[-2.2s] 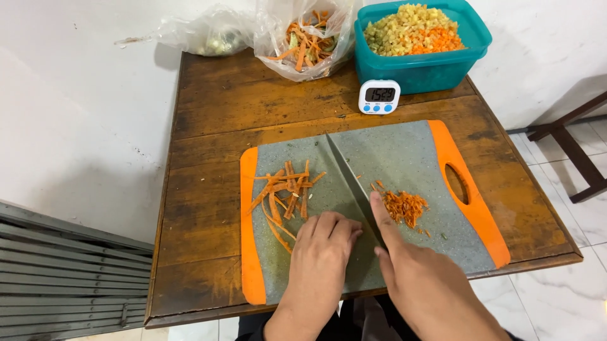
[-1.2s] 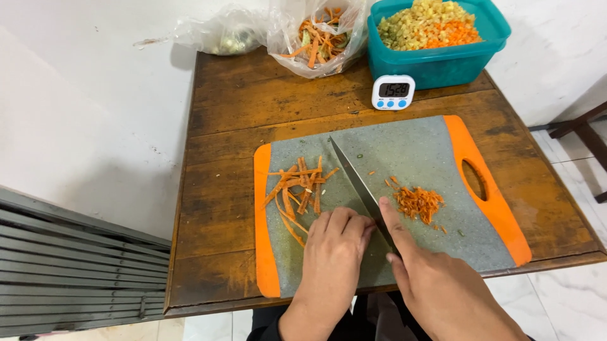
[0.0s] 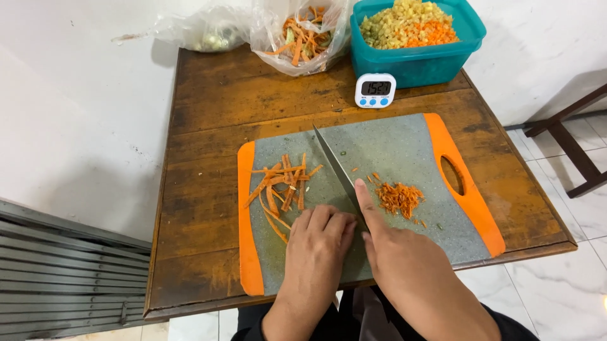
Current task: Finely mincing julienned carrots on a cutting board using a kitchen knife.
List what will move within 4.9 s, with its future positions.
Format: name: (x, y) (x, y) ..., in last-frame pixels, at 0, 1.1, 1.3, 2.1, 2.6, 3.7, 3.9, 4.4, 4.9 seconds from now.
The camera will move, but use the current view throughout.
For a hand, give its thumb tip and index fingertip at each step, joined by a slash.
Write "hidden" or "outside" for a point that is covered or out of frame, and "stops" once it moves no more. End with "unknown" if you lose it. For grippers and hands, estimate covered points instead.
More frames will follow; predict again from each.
kitchen knife with black handle: (350, 189) (343, 194) (351, 189) (349, 202) (346, 199) (358, 190) (379, 190) (363, 204) (363, 192)
left hand: (353, 227)/(352, 223) (346, 223)/(344, 227) (348, 229)/(347, 223) (341, 229)/(342, 224) (345, 229)/(343, 226) (331, 243)/(342, 220) (326, 244)/(343, 216) (340, 234)/(354, 215) (342, 238)/(353, 213)
right hand: (364, 241)/(360, 186) (362, 251)/(355, 194) (365, 243)/(362, 186) (367, 261)/(362, 201) (364, 256)/(360, 195) (368, 228)/(377, 230) (389, 234)/(403, 228) (380, 256)/(393, 242) (374, 235)/(384, 228)

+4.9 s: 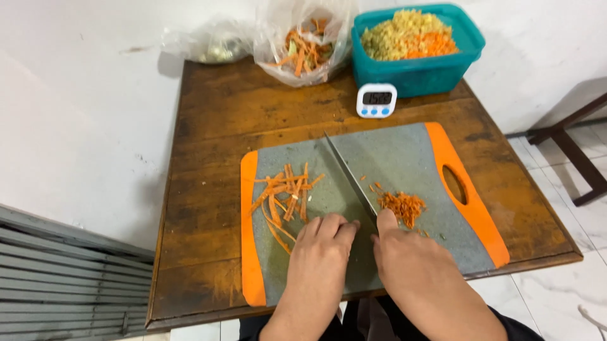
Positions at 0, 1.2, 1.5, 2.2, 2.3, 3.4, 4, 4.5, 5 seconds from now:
kitchen knife with black handle: (365, 202) (351, 203) (366, 206) (363, 198) (362, 201) (381, 192) (366, 198) (357, 195) (351, 197)
left hand: (345, 248)/(355, 222) (341, 244)/(348, 236) (349, 236)/(348, 231) (344, 243)/(352, 234) (348, 242)/(356, 226) (353, 232)/(355, 238) (353, 227)/(351, 236) (352, 229)/(349, 232) (349, 233)/(350, 232)
right hand: (377, 244)/(387, 238) (373, 249)/(380, 249) (378, 255)/(395, 253) (375, 246)/(390, 245) (375, 244)/(389, 246) (394, 239)/(412, 232) (380, 245)/(396, 242) (366, 236)/(384, 241) (385, 247)/(383, 249)

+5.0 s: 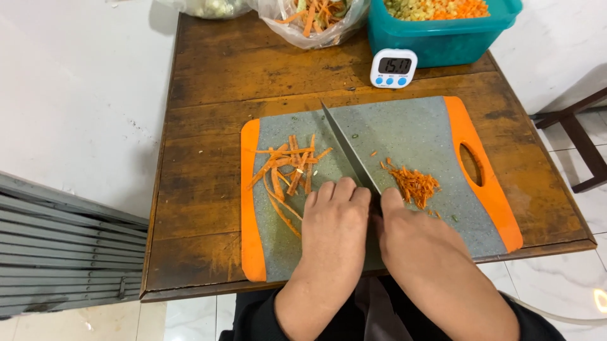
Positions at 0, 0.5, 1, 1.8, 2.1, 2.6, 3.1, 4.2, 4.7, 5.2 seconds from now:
kitchen knife with black handle: (362, 172) (369, 175) (365, 182) (376, 167) (367, 187) (370, 181) (369, 188) (400, 165) (403, 167) (395, 186)
left hand: (357, 210)/(359, 210) (349, 209)/(356, 211) (351, 207)/(356, 207) (356, 203)/(354, 213) (356, 218)/(359, 215) (354, 220)/(357, 218) (356, 224)/(362, 212) (349, 223)/(378, 193) (363, 221)/(383, 188) (322, 210)/(341, 174)
right hand: (396, 226)/(393, 228) (413, 231)/(401, 219) (386, 235)/(399, 231) (389, 218)/(404, 216) (384, 240)/(405, 232) (384, 227)/(399, 224) (381, 229)/(399, 224) (411, 208)/(401, 200) (414, 210)/(400, 196) (413, 222)/(399, 191)

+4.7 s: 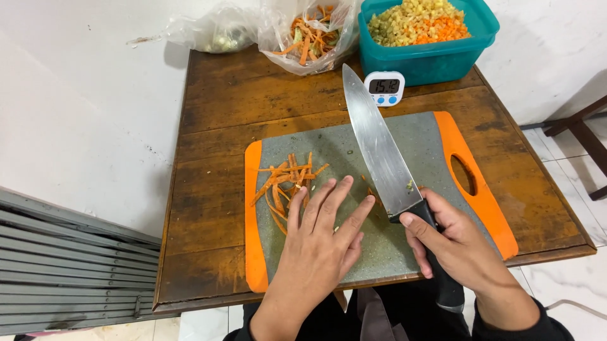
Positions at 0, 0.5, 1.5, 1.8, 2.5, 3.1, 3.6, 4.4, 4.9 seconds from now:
kitchen knife with black handle: (392, 178) (385, 196) (464, 181) (415, 181) (379, 192) (419, 164) (440, 165) (437, 166) (435, 167)
pile of minced carrot: (409, 193) (409, 193) (409, 193) (396, 196) (405, 191) stops
small bunch of julienned carrot strips: hidden hidden hidden hidden hidden (294, 190) (296, 189) (293, 176) (349, 202)
left hand: (356, 230)/(371, 197) (317, 220)/(332, 186) (316, 218)/(328, 185) (316, 218)/(327, 186) (294, 227)/(318, 196) (286, 202)/(287, 187) (290, 208)/(289, 196) (265, 183)/(267, 177) (343, 233)/(352, 215)
right hand: (403, 218)/(390, 205) (402, 229)/(390, 200) (476, 208)/(466, 184) (432, 214)/(418, 179) (392, 231)/(394, 190) (437, 193)/(420, 173) (458, 194)/(442, 173) (455, 195)/(446, 176) (453, 196)/(438, 175)

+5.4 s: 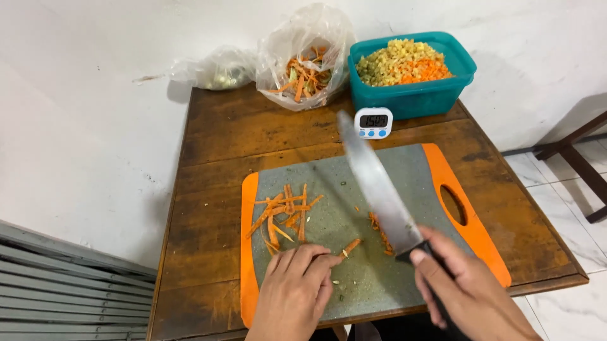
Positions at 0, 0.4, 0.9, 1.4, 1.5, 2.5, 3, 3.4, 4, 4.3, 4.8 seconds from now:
kitchen knife with black handle: (396, 224) (358, 240) (356, 239) (354, 236) (354, 236) (383, 218) (375, 229) (385, 242) (368, 242) (364, 238) (359, 231)
small bunch of julienned carrot strips: (348, 249) (343, 252) (342, 248) (342, 246) (342, 245) (347, 239) (335, 250) (343, 242) hidden hidden hidden
left hand: (325, 275)/(337, 262) (341, 270)/(336, 262) (345, 257)/(335, 248) (340, 249)/(333, 251) (336, 242)/(329, 246) (346, 249)/(341, 238) (316, 224)/(318, 217) (334, 257)/(336, 248) (332, 259)/(349, 237) (336, 259)/(350, 238) (339, 260)/(351, 239)
right hand: (413, 257)/(395, 233) (377, 274)/(369, 249) (376, 271)/(365, 245) (371, 271)/(362, 237) (372, 272)/(363, 239) (397, 261)/(393, 228) (393, 273)/(389, 243) (408, 284)/(401, 250) (388, 288)/(380, 242) (383, 288)/(378, 236) (376, 278)/(389, 275)

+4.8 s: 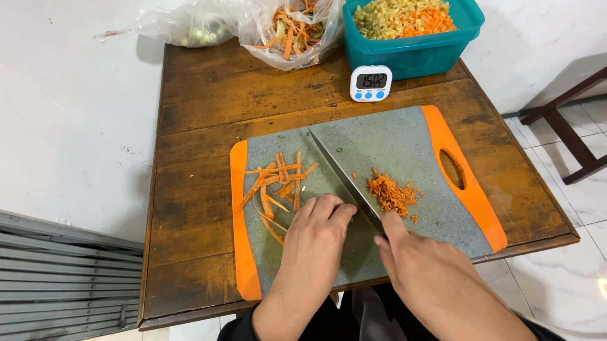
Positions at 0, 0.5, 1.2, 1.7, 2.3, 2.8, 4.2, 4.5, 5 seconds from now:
kitchen knife with black handle: (360, 199) (367, 184) (376, 181) (365, 176) (364, 186) (365, 188) (360, 179) (357, 184) (359, 187)
left hand: (340, 229)/(353, 208) (334, 231)/(352, 208) (341, 228)/(356, 204) (344, 224)/(356, 202) (346, 223)/(357, 205) stops
right hand: (379, 246)/(391, 242) (379, 222)/(391, 203) (388, 222)/(402, 208) (376, 209)/(393, 204) (380, 231)/(395, 228) (378, 230)/(394, 225) (372, 216)/(387, 215) (373, 231)/(390, 227) (373, 232)/(391, 230)

